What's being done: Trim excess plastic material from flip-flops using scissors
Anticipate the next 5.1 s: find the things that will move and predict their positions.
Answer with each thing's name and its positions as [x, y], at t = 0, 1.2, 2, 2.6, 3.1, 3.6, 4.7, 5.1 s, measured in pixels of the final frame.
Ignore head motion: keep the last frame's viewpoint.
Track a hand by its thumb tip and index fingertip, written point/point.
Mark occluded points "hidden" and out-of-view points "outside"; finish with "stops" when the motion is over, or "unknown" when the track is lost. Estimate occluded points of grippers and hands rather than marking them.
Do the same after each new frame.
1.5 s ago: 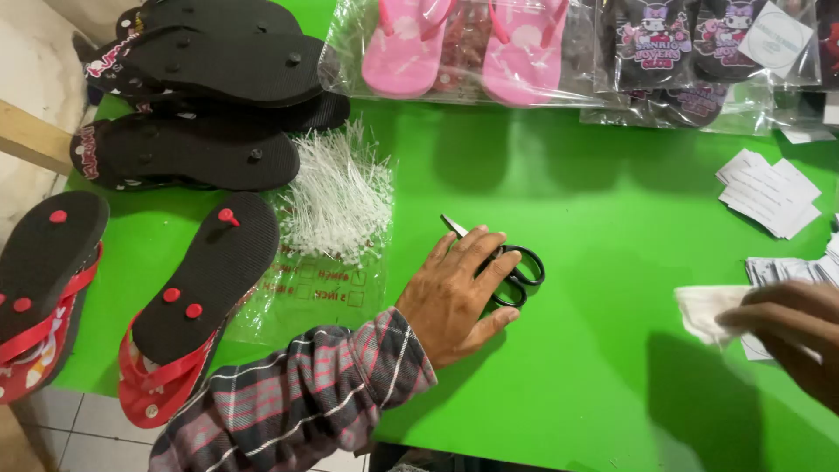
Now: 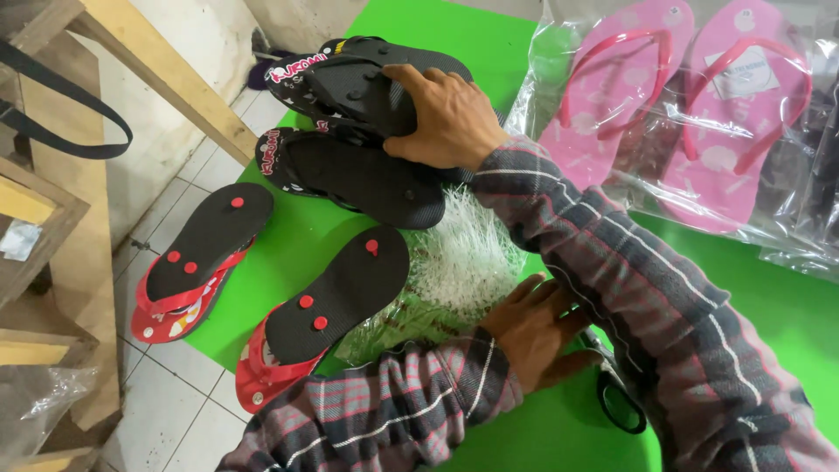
black-handled scissors: [608, 380] [608, 380] [608, 380] [608, 380] [608, 380] [608, 380] [608, 380] [619, 396]
black Kuromi flip-flop: [391, 85] [686, 194] [651, 296] [664, 304] [678, 330] [664, 331] [662, 286] [661, 285]
black Kuromi flip-flop: [328, 81] [736, 285] [635, 168] [628, 173] [630, 200] [617, 203] [560, 204] [553, 205]
left hand: [597, 357]/[596, 310] [678, 355]/[613, 229] [640, 283]/[638, 239] [657, 292]/[667, 285] [655, 306]/[638, 254] [616, 300]/[609, 255] [600, 286]/[578, 246] [604, 291]/[577, 249]
right hand: [386, 147]/[386, 67] [713, 309]/[687, 234] [640, 385]/[667, 275] [663, 349]/[663, 303] unknown

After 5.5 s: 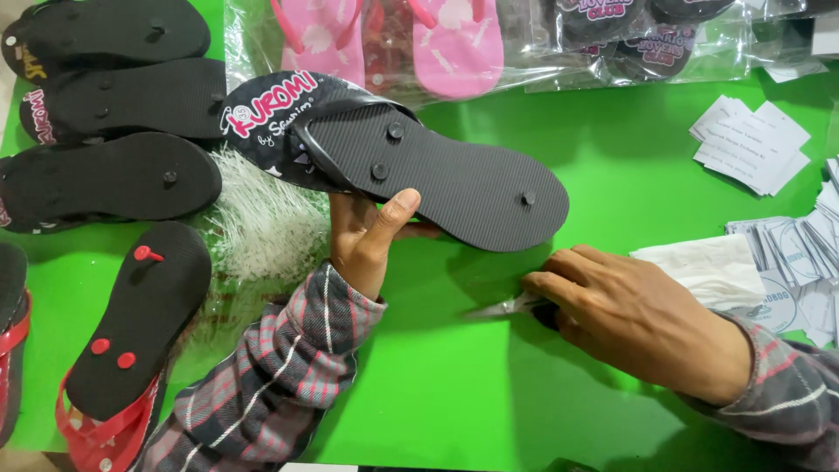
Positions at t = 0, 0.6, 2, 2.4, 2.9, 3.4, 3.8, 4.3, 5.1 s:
black-handled scissors: [527, 304] [575, 353] [728, 195] [787, 172] [824, 170] [636, 237] [590, 333] [597, 263] [569, 282]
black Kuromi flip-flop: [439, 177] [438, 211] [540, 169] [568, 178] [588, 158] [455, 256] [379, 196] [367, 202] [408, 206]
black Kuromi flip-flop: [291, 125] [312, 116] [465, 272] [471, 264] [647, 186] stops
left hand: [410, 198]/[370, 150] [398, 217]/[411, 169] [475, 250]/[451, 196] [494, 284]/[447, 198] [510, 320]/[518, 229] [463, 222]/[520, 212] [420, 230]/[390, 160] [406, 225]/[372, 175] [433, 235]/[441, 174]
right hand: [563, 318]/[531, 284] [595, 354]/[539, 311] [653, 218]/[669, 189] [708, 179]/[719, 151] [737, 191]/[740, 171] [590, 255]/[588, 238] [559, 348]/[554, 291] [572, 298]/[579, 224] [562, 301]/[579, 260]

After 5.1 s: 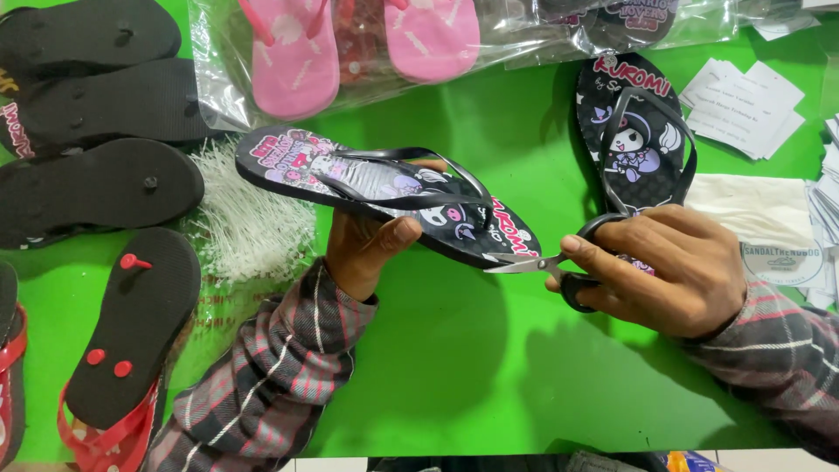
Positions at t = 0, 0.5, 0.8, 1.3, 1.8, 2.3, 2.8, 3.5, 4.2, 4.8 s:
black-handled scissors: [557, 264] [555, 265] [559, 265] [561, 264] [568, 235] [560, 236] [558, 235] [564, 229] [590, 212] [560, 257]
black Kuromi flip-flop: [389, 197] [387, 197] [377, 194] [382, 199] [384, 199] [433, 185] [438, 192] [463, 228] [483, 235] [433, 231]
left hand: [415, 224]/[423, 162] [415, 222]/[407, 157] [398, 214]/[417, 153] [404, 230]/[409, 157] [424, 237]/[401, 132] [444, 216]/[408, 212] [419, 201]/[385, 218] [427, 231]/[409, 237] [435, 237]/[430, 234] [418, 194]/[440, 204]
right hand: [553, 283]/[567, 240] [551, 289]/[562, 244] [553, 287]/[565, 241] [557, 289]/[568, 240] [575, 259]/[575, 210] [571, 261]/[570, 211] [577, 255]/[565, 210] [583, 253]/[571, 206] [574, 256]/[583, 188] [566, 285]/[557, 227]

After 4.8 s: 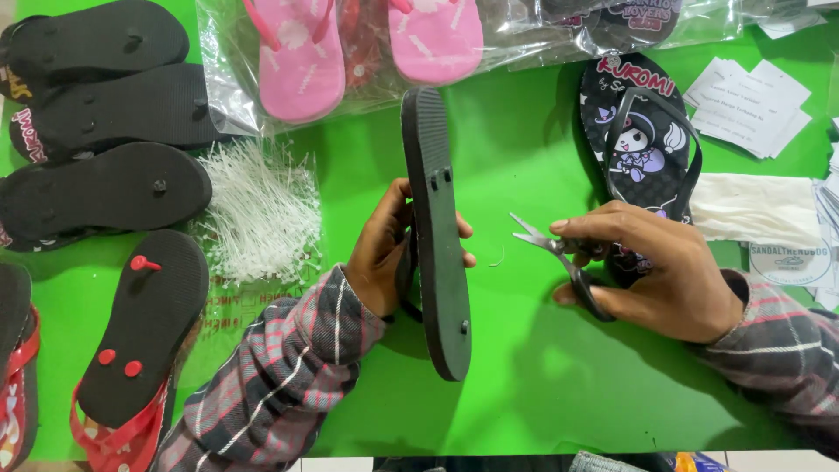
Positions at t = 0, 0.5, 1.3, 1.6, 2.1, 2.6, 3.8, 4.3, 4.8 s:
black-handled scissors: [564, 258] [545, 283] [573, 264] [556, 273] [580, 244] [568, 249] [638, 221] [640, 194] [623, 190]
black Kuromi flip-flop: [437, 233] [452, 224] [481, 211] [461, 226] [458, 287] [474, 298] [490, 209] [494, 228] [491, 230]
left hand: [421, 196]/[443, 207] [429, 213]/[421, 183] [447, 227]/[408, 173] [436, 225]/[397, 158] [456, 258]/[418, 149] [468, 263]/[433, 165] [404, 193]/[358, 142] [485, 277]/[471, 180] [472, 268]/[468, 202]
right hand: [569, 286]/[561, 229] [558, 310]/[540, 257] [562, 304]/[558, 235] [557, 299]/[546, 251] [572, 291]/[572, 222] [567, 292]/[562, 226] [598, 245]/[626, 194] [601, 231]/[622, 181] [602, 225]/[592, 187]

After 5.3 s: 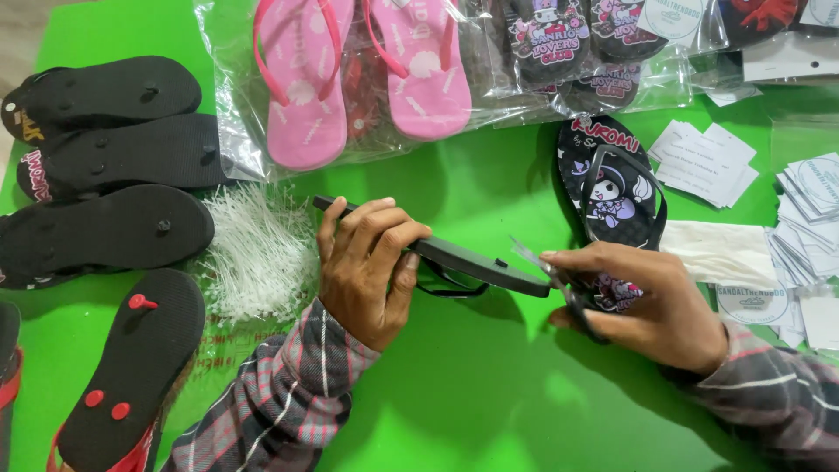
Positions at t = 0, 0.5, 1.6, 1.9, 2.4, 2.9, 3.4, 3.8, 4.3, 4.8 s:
black-handled scissors: [561, 286] [543, 293] [538, 306] [541, 304] [539, 307] [543, 309] [547, 305] [544, 308] [544, 309] [546, 303]
left hand: [413, 254]/[426, 234] [454, 283]/[443, 228] [483, 302]/[456, 234] [482, 302]/[456, 237] [476, 302]/[454, 242] [470, 298]/[449, 252] [473, 295]/[454, 257] [474, 302]/[452, 256] [476, 302]/[452, 256] [477, 294]/[452, 249]
right hand: [564, 318]/[550, 258] [560, 305]/[539, 266] [548, 335]/[526, 279] [546, 328]/[549, 294] [543, 326]/[536, 285] [545, 334]/[541, 288] [545, 337]/[541, 285] [549, 335]/[538, 291] [548, 340]/[538, 290] [556, 328]/[545, 285]

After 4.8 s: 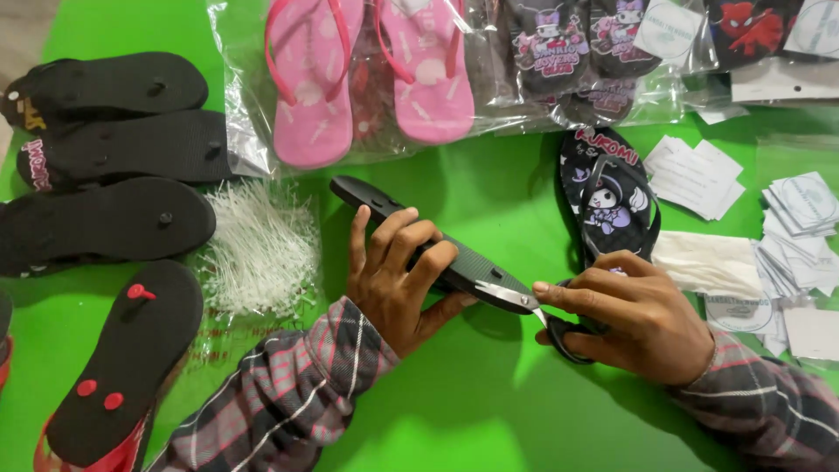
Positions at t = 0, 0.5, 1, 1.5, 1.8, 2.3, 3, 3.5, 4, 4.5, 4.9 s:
left hand: [475, 296]/[451, 252] [474, 292]/[449, 249] [470, 290]/[444, 247] [468, 291]/[443, 246] [469, 292]/[445, 246] [469, 291]/[444, 247] [471, 291]/[448, 247] [473, 293]/[451, 248] [480, 301]/[457, 253] [482, 302]/[457, 257] [490, 307]/[466, 260]
right hand: [550, 333]/[540, 290] [556, 334]/[547, 286] [548, 337]/[540, 285] [552, 332]/[542, 288] [545, 335]/[537, 284] [550, 329]/[538, 285] [545, 341]/[538, 282] [546, 348]/[537, 287] [560, 344]/[543, 293] [549, 354]/[537, 290] [567, 354]/[547, 301]

